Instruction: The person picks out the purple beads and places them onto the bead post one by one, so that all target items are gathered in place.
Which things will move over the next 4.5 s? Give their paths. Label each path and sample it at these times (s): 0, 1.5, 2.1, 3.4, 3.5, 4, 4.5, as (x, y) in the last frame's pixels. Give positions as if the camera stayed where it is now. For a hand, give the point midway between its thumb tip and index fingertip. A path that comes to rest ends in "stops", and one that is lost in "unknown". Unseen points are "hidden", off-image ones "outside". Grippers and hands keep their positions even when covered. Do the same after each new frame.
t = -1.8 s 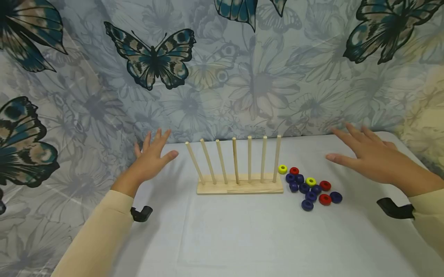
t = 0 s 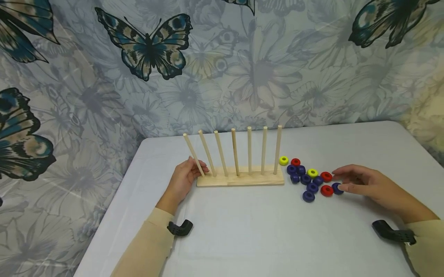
purple bead: (338, 189) (341, 181) (346, 170) (336, 167) (334, 168) (321, 162) (308, 147)
right hand: (344, 178) (345, 180) (349, 170) (342, 169) (339, 170) (327, 166) (314, 150)

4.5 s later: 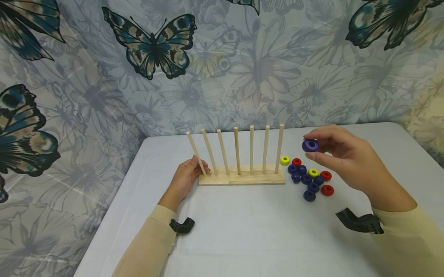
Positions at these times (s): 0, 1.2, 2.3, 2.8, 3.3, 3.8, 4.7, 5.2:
purple bead: (310, 145) (285, 125) (282, 123) (280, 128) (276, 169) stops
right hand: (316, 149) (288, 127) (287, 123) (285, 124) (286, 124) (298, 117) (323, 118) (332, 131)

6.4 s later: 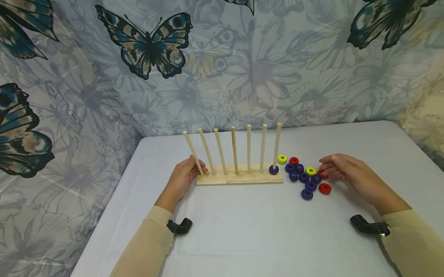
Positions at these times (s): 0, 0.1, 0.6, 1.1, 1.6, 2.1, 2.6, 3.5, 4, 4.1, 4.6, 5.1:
purple bead: (316, 179) (316, 179) (316, 179) (315, 178) (317, 179) (318, 177) (321, 175) (320, 170) (320, 166) stops
right hand: (333, 160) (333, 161) (327, 168) (319, 176) (319, 181) (322, 180) (323, 177) (323, 173) (324, 169) stops

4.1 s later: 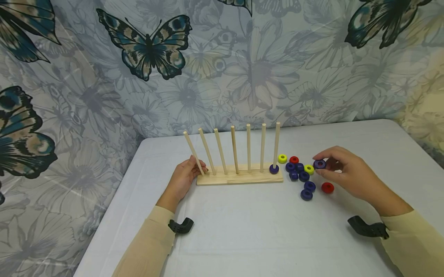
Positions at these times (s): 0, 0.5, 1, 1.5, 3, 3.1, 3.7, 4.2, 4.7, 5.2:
purple bead: (319, 164) (319, 162) (317, 162) (313, 164) (290, 140) (288, 137) (282, 127) (279, 124) (279, 122) (274, 165)
right hand: (323, 167) (323, 164) (321, 165) (316, 169) (291, 142) (291, 140) (285, 130) (282, 126) stops

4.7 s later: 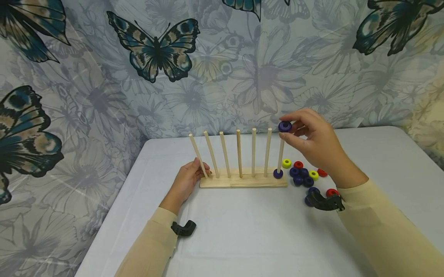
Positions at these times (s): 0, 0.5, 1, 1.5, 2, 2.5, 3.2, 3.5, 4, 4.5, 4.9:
purple bead: (285, 127) (279, 170) stops
right hand: (287, 128) (288, 129) (290, 133) (299, 136) (312, 139) (325, 142) (326, 146) (326, 148) (316, 157) (309, 169) (308, 169)

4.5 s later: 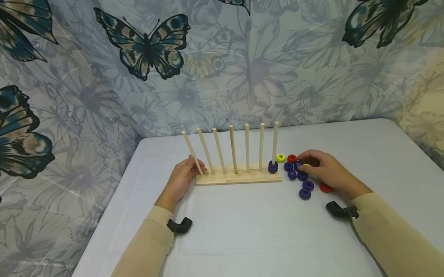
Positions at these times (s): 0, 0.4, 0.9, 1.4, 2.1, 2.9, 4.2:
purple bead: (298, 165) (299, 164) (302, 162) (303, 160) (307, 154) (304, 151) (298, 148)
right hand: (303, 163) (302, 163) (305, 160) (308, 160) (312, 155) (309, 152) (303, 151)

